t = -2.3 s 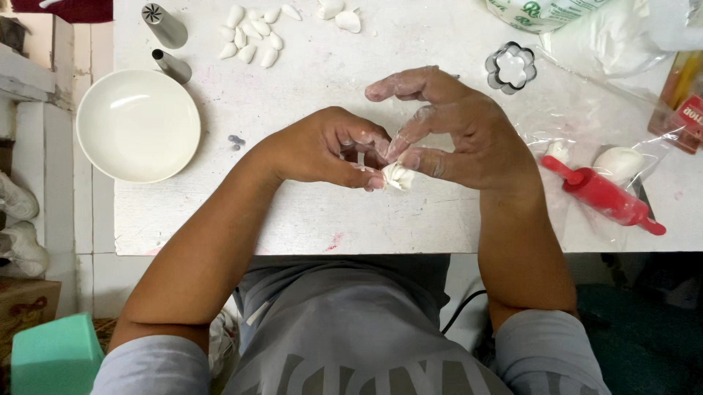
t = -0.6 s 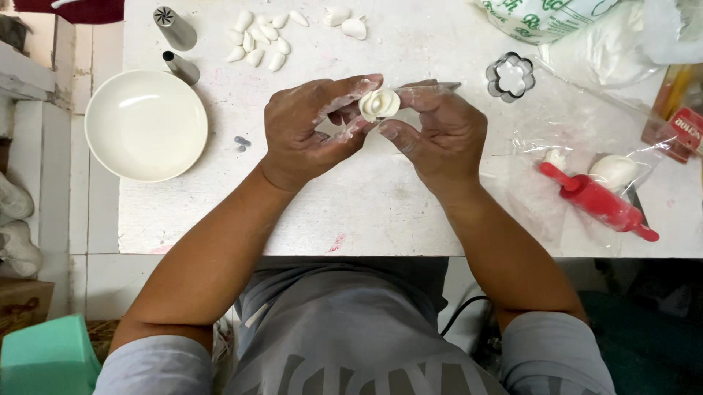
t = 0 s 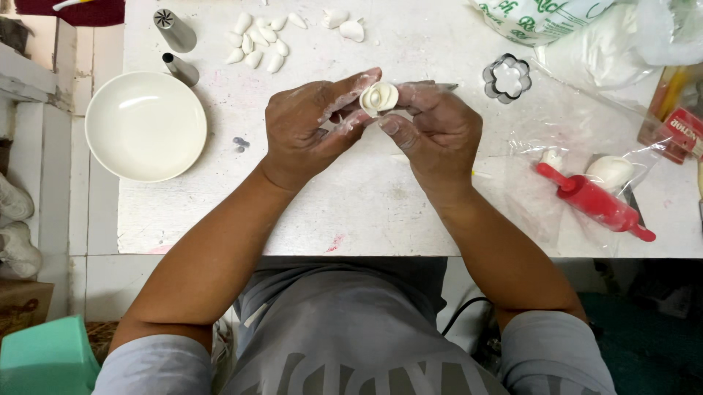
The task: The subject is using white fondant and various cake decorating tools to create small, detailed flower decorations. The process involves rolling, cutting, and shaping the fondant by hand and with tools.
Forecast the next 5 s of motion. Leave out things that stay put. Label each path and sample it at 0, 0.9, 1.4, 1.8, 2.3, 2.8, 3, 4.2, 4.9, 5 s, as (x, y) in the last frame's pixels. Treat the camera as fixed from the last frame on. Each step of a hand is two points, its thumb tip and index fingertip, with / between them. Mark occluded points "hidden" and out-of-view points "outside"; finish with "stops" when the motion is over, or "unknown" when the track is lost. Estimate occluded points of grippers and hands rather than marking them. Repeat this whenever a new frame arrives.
white fondant rose: (379, 98) (399, 31) (405, 20) (412, 25) stops
yellow modelling tool: hidden (444, 166) (444, 166) (444, 166) (447, 162) (455, 161) (440, 161) (439, 188) (435, 177) (435, 168)
small white fondant disc: hidden (296, 175) (296, 175) (296, 175) (296, 175) (324, 190) (335, 196) (399, 173) (398, 171) (398, 162)
left hand: (368, 109)/(366, 76) (394, 41)/(390, 12) (399, 32)/(394, 4) (328, 86)/(318, 75) (288, 160)/(300, 132) (302, 208)/(302, 163) (332, 251)/(331, 193) (367, 196)/(385, 182) (370, 195)/(385, 172) (369, 188)/(384, 164)
right hand: (384, 120)/(395, 93) (554, 20)/outside (517, 27)/outside (454, 134)/(455, 136) (446, 168)/(450, 157) (452, 164)/(458, 157) (445, 166)/(450, 158) (438, 187)/(438, 178) (434, 176)/(433, 167) (433, 167)/(429, 161)

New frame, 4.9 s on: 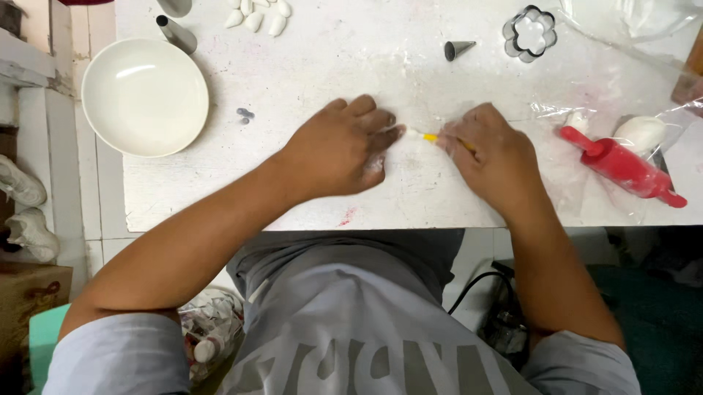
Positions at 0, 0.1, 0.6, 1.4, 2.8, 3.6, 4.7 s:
yellow modelling tool: (448, 142) (448, 131) (444, 132) (455, 130) (497, 66) stops
red rolling pin: (625, 168) (625, 168) (625, 168) (625, 168) (625, 168) (693, 105) (689, 120)
clear plastic sheet: (604, 126) (604, 126) (604, 126) (604, 126) (604, 126) (604, 126) (623, 148)
left hand: (380, 162)/(395, 138) (379, 155)/(394, 129) (370, 151)/(390, 127) (391, 131)/(399, 111) (394, 129)/(383, 128) (460, 127)/(482, 139) (536, 187)/(543, 183)
right hand: (448, 140)/(447, 131) (447, 130)/(442, 124) (443, 130)/(437, 125) (462, 110)/(466, 105) (581, 78)/(585, 42) (699, 100)/outside (579, 214)/(590, 212)

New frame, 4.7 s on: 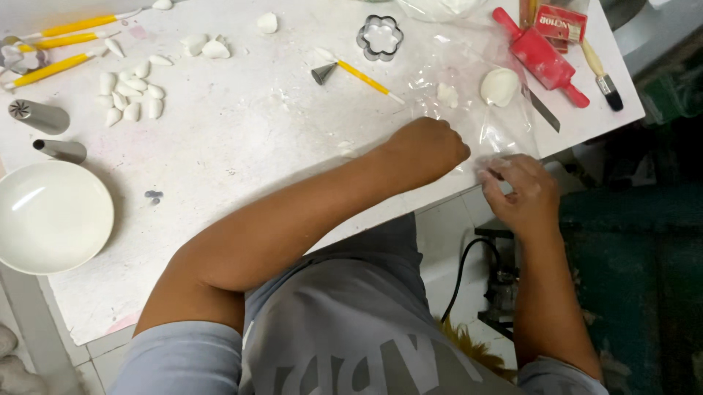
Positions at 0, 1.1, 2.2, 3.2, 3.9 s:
clear plastic sheet: (475, 110) (486, 83) (455, 112) stops
small white fondant piece: (447, 95) hidden (355, 156) (294, 140) hidden
left hand: (444, 161)/(448, 156) (504, 123)/(507, 105) (338, 163)/(337, 144) (280, 165)/(268, 124) (277, 158)/(280, 151)
right hand: (480, 172)/(487, 167) (478, 145)/(482, 139) (375, 151)/(375, 145) (311, 85)/(301, 67) (241, 109)/(220, 91)

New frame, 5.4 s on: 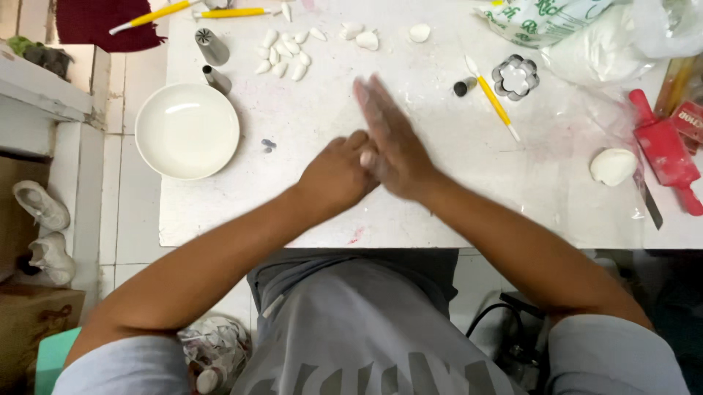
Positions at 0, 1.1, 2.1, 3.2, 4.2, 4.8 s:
small white fondant piece: hidden (386, 137) hidden (391, 135) (378, 93) hidden
left hand: (383, 165)/(380, 158) (379, 155)/(383, 123) (376, 150)/(380, 144) (356, 112)/(364, 111) (382, 136)/(380, 137) (393, 139)/(391, 140)
right hand: (365, 152)/(361, 86) (416, 131)/(402, 111) (371, 118)/(365, 59) (409, 60)/(389, 27) (403, 84)/(401, 29) (405, 97)/(406, 37)

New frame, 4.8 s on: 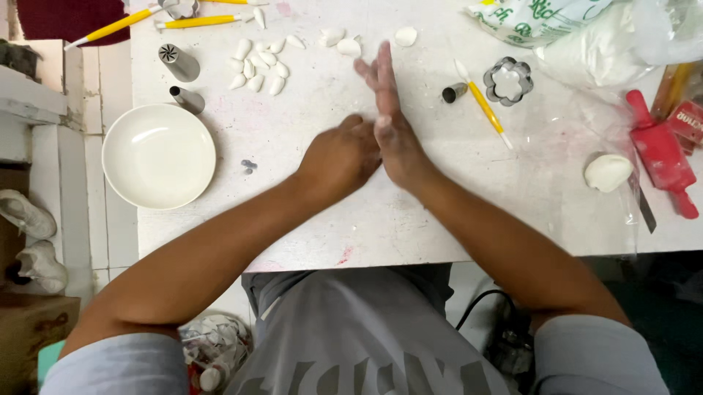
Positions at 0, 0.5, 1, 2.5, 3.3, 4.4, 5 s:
small white fondant piece: hidden hidden (383, 133) (385, 137) hidden hidden (396, 161)
left hand: (380, 149)/(378, 150) (367, 135)/(364, 134) (346, 106)/(355, 96) (386, 149)/(383, 140) (368, 136)/(369, 132) (362, 147)/(370, 141) (396, 167)/(401, 150)
right hand: (388, 122)/(388, 47) (381, 91)/(379, 18) (406, 45)/(392, 5) (453, 80)/(420, 39) (379, 97)/(379, 27) (357, 106)/(378, 44) (441, 123)/(429, 49)

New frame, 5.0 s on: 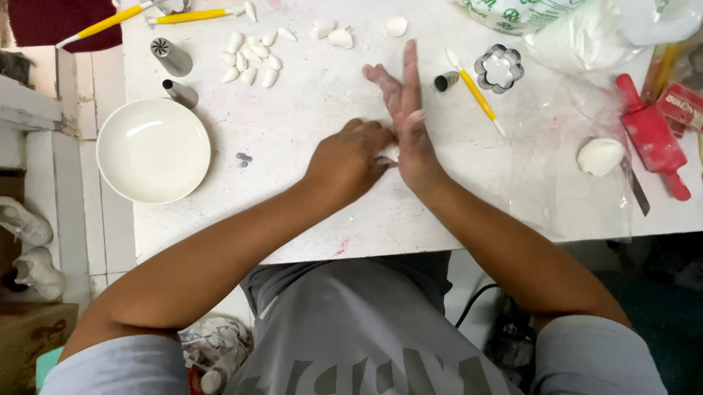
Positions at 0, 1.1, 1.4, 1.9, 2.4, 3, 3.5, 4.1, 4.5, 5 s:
small white fondant piece: (388, 157) hidden hidden (387, 134) (385, 143) (384, 154) (383, 157) (382, 159) (382, 147) (383, 132)
left hand: (388, 164)/(393, 146) (384, 147)/(381, 144) (358, 166)/(371, 151) (389, 152)/(387, 139) (368, 158)/(368, 155) (389, 164)/(387, 145) (350, 172)/(364, 163) (386, 171)/(387, 150) (369, 174)/(364, 171) (384, 145)/(369, 128)
right hand: (428, 116)/(414, 46) (398, 117)/(396, 40) (359, 158)/(366, 71) (476, 78)/(440, 35) (367, 167)/(373, 76) (453, 102)/(428, 46) (359, 165)/(367, 75) (443, 112)/(420, 51) (366, 171)/(371, 75) (475, 77)/(439, 32)

